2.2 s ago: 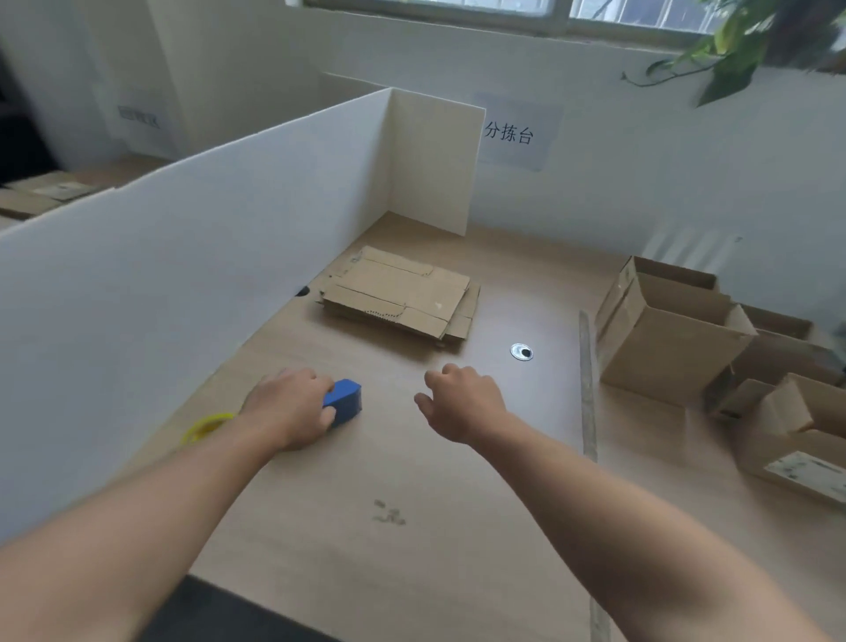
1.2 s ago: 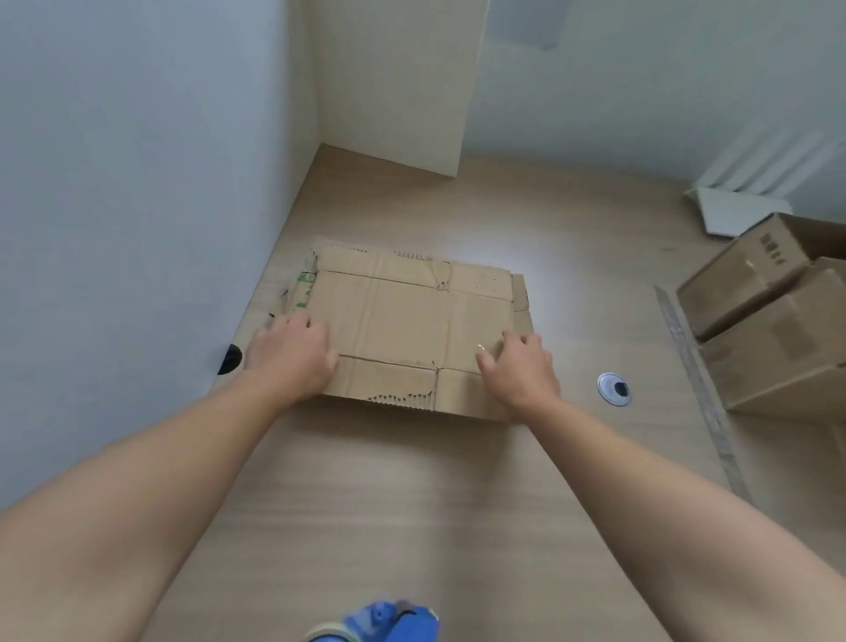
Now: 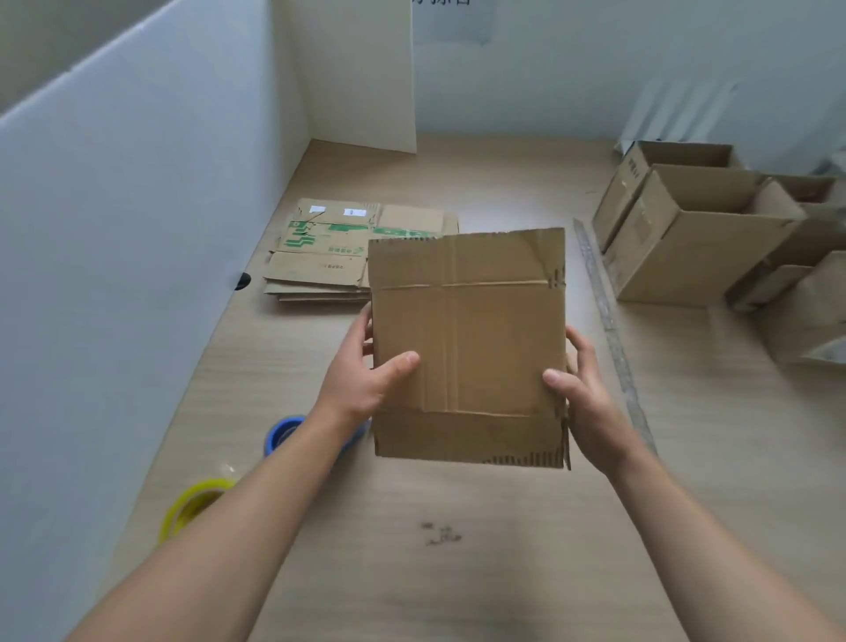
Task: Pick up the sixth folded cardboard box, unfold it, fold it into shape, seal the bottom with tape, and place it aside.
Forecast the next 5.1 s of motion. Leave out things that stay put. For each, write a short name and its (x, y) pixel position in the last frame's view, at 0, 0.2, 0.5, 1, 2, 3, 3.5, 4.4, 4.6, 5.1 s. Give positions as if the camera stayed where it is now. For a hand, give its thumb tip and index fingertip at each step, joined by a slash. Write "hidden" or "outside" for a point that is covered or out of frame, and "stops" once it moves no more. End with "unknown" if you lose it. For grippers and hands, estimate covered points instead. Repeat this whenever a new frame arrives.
brown cardboard box: (468, 348) (504, 405) (494, 432) (487, 440) (481, 442) (456, 458) (450, 458) (458, 463) (468, 463) (468, 463)
blue tape dispenser: (297, 434) (297, 434) (297, 434) (297, 434) (297, 434) (270, 451) (294, 448) (371, 425) (393, 425) (404, 433)
left hand: (418, 358)/(388, 304) (442, 429)/(405, 358) (434, 476)/(400, 404) (427, 449)/(404, 408) (417, 431)/(397, 405) (344, 426)/(325, 403) (301, 462)/(295, 409) (367, 460)/(397, 420) (381, 455)/(432, 435) (389, 454)/(452, 442)
right hand: (541, 369)/(551, 323) (574, 426)/(588, 379) (571, 451)/(585, 383) (561, 444)/(561, 414) (544, 420)/(544, 376) (451, 450)/(445, 412) (453, 451)/(450, 421) (477, 419)/(466, 387) (486, 429)/(472, 401) (478, 446)/(469, 434)

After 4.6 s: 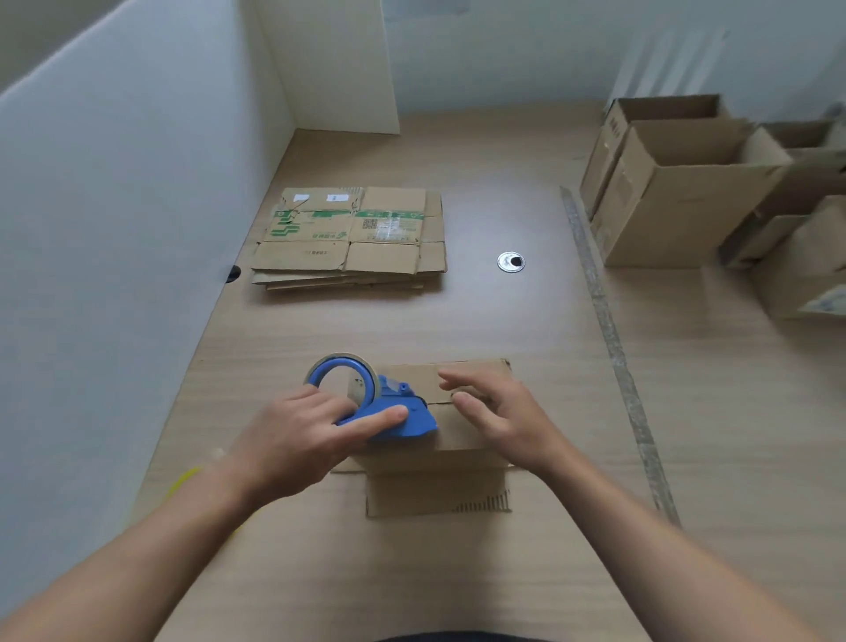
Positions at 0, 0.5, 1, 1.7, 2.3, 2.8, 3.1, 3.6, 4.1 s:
blue tape dispenser: (373, 401) (391, 407) (392, 406) (390, 400) (394, 395) stops
left hand: (354, 428)/(398, 405) (362, 426)/(416, 410) (361, 428)/(419, 415) (359, 419)/(417, 407) (363, 410)/(419, 399) (374, 418)/(420, 397) (380, 427)/(419, 396) (377, 428)/(419, 405) (383, 425)/(421, 393)
right hand: (455, 396)/(440, 371) (449, 414)/(441, 403) (437, 395)/(422, 384) (413, 388)/(410, 382) (403, 388)/(408, 364) (414, 375)/(417, 377) (420, 379)/(426, 382) (449, 401)/(455, 406) (423, 376)/(426, 380)

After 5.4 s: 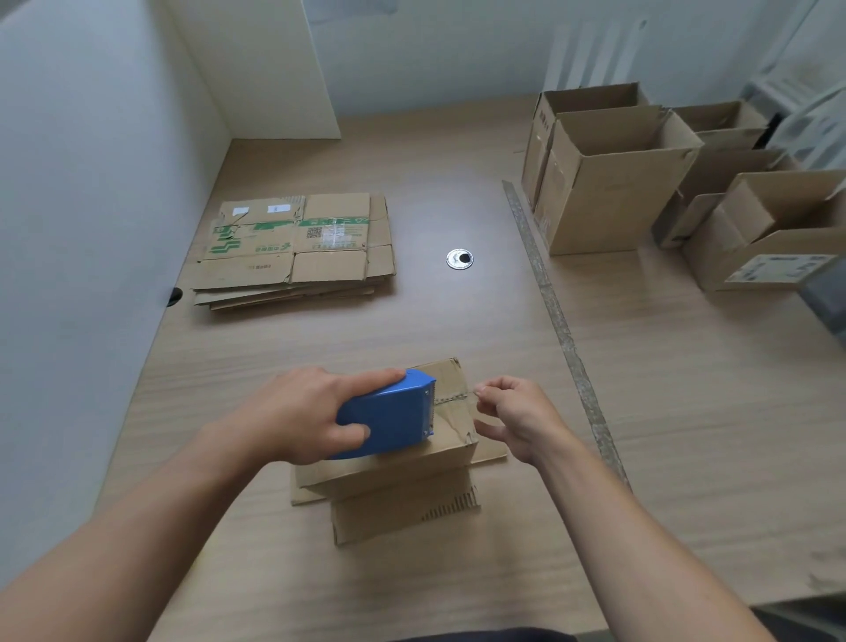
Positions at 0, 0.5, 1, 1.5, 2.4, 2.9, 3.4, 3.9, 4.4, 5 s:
brown cardboard box: (397, 453) (397, 453) (388, 455) (378, 456) (370, 454) (343, 460) (337, 456) (346, 454) (350, 449) (342, 448)
blue tape dispenser: (375, 414) (373, 418) (366, 420) (273, 444) (144, 509) (195, 504) (206, 504) (214, 508) (233, 496) (248, 484)
left hand: (365, 417)/(406, 358) (365, 417)/(403, 358) (354, 423)/(394, 360) (273, 441)/(324, 390) (137, 507)/(197, 460) (197, 499)/(242, 462) (208, 496)/(253, 460) (215, 503)/(260, 467) (236, 492)/(278, 451) (268, 464)/(285, 448)
right hand: (475, 392)/(479, 392) (462, 394)/(468, 398) (445, 378)/(456, 389) (442, 380)/(445, 384) (441, 381)/(443, 388) (390, 421)/(397, 404) (297, 502)/(322, 432) (348, 469)/(385, 398) (322, 475)/(326, 406) (311, 484)/(320, 415)

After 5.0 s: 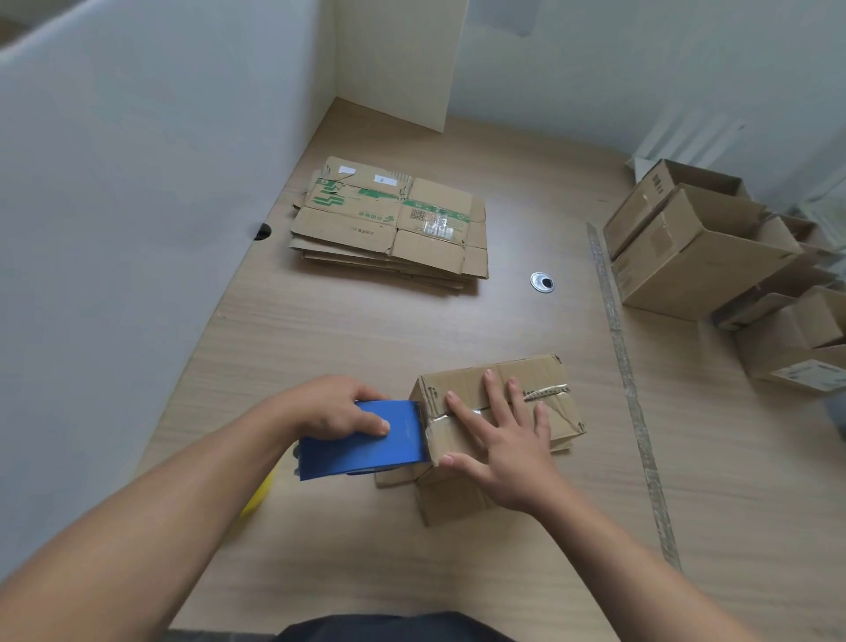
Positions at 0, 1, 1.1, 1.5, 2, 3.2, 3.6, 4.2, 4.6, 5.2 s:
brown cardboard box: (492, 430) (491, 423) (494, 422) (494, 405) (500, 398) (486, 391) stops
blue tape dispenser: (361, 439) (338, 441) (341, 434) (355, 431) (359, 434) (405, 418) (427, 453) (384, 422) (381, 414) (391, 408)
left hand: (386, 425)/(399, 414) (350, 428)/(355, 385) (350, 420)/(354, 378) (363, 417)/(364, 374) (364, 428)/(369, 374) (392, 446)/(429, 399) (406, 468)/(461, 415) (396, 425)/(430, 386) (400, 413)/(427, 392) (411, 405)/(440, 387)
right hand: (443, 455)/(450, 392) (441, 433)/(448, 380) (429, 427)/(448, 383) (446, 420)/(449, 384) (458, 419)/(459, 390) (466, 407)/(456, 402) (496, 428)/(488, 432) (555, 441)/(563, 462) (532, 438)/(537, 458) (520, 447)/(521, 458)

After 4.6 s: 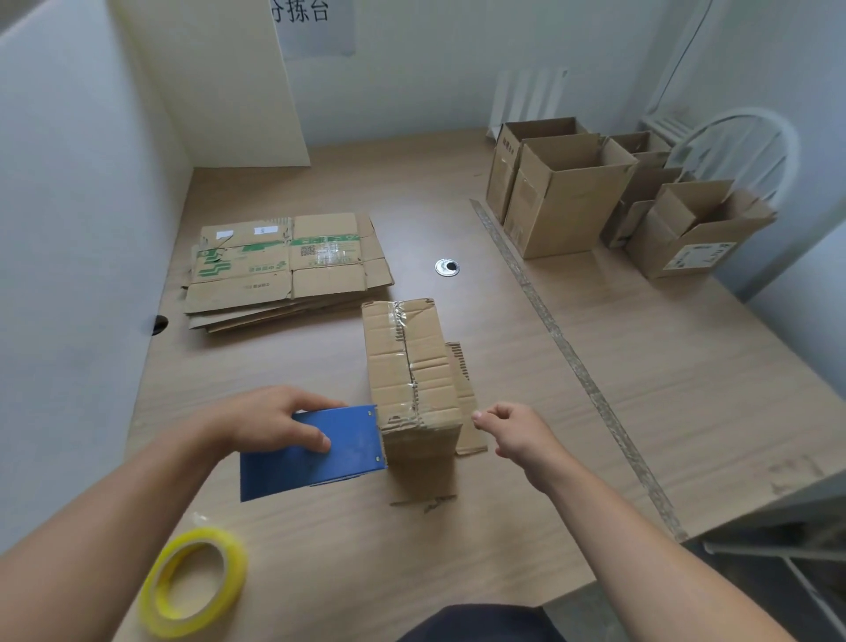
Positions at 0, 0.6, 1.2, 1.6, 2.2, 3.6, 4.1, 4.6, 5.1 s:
brown cardboard box: (414, 392) (414, 392) (414, 392) (414, 392) (415, 384) (414, 381) (416, 380) (411, 374) (409, 371)
blue tape dispenser: (313, 453) (324, 443) (322, 440) (321, 443) (322, 442) (324, 444) (325, 444) (307, 452) (282, 456)
left hand: (330, 444)/(353, 413) (341, 432)/(365, 403) (342, 431)/(365, 400) (341, 433)/(363, 399) (343, 431)/(364, 396) (341, 435)/(364, 397) (340, 436)/(363, 397) (317, 450)/(341, 398) (291, 453)/(318, 403)
right hand: (471, 412)/(480, 429) (461, 426)/(465, 436) (453, 429)/(461, 431) (459, 434)/(462, 429) (457, 429)/(445, 395) (457, 441)/(445, 388) (429, 433)/(431, 387) (408, 419)/(394, 386) (409, 416)/(396, 387)

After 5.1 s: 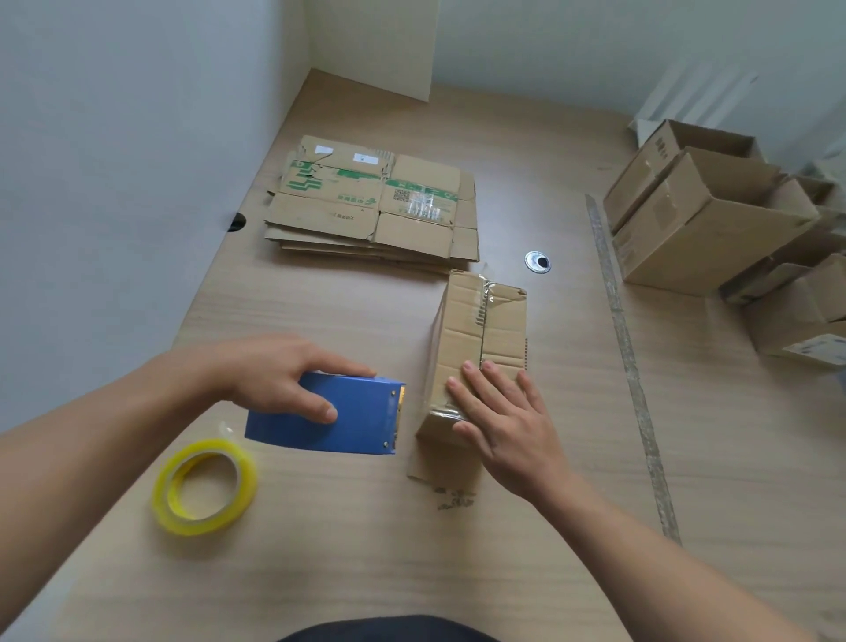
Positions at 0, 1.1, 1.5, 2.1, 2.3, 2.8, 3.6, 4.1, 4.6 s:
brown cardboard box: (476, 368) (478, 368) (479, 370) (480, 368) (477, 395) (500, 406) (510, 394) (525, 379) (455, 378)
blue tape dispenser: (326, 413) (372, 401) (397, 391) (352, 401) (341, 392) (325, 385) (320, 383) (334, 389) (354, 401)
left hand: (336, 413)/(377, 371) (396, 388)/(415, 349) (403, 393)/(407, 364) (363, 378)/(367, 333) (352, 370)/(353, 323) (331, 363)/(334, 318) (323, 361)/(323, 316) (337, 368)/(343, 321) (350, 420)/(373, 357)
right hand: (461, 416)/(456, 378) (460, 417)/(455, 381) (429, 411)/(446, 381) (452, 425)/(446, 379) (455, 445)/(453, 371) (432, 398)/(449, 339) (420, 400)/(439, 396) (474, 398)/(490, 348) (469, 423)/(446, 389)

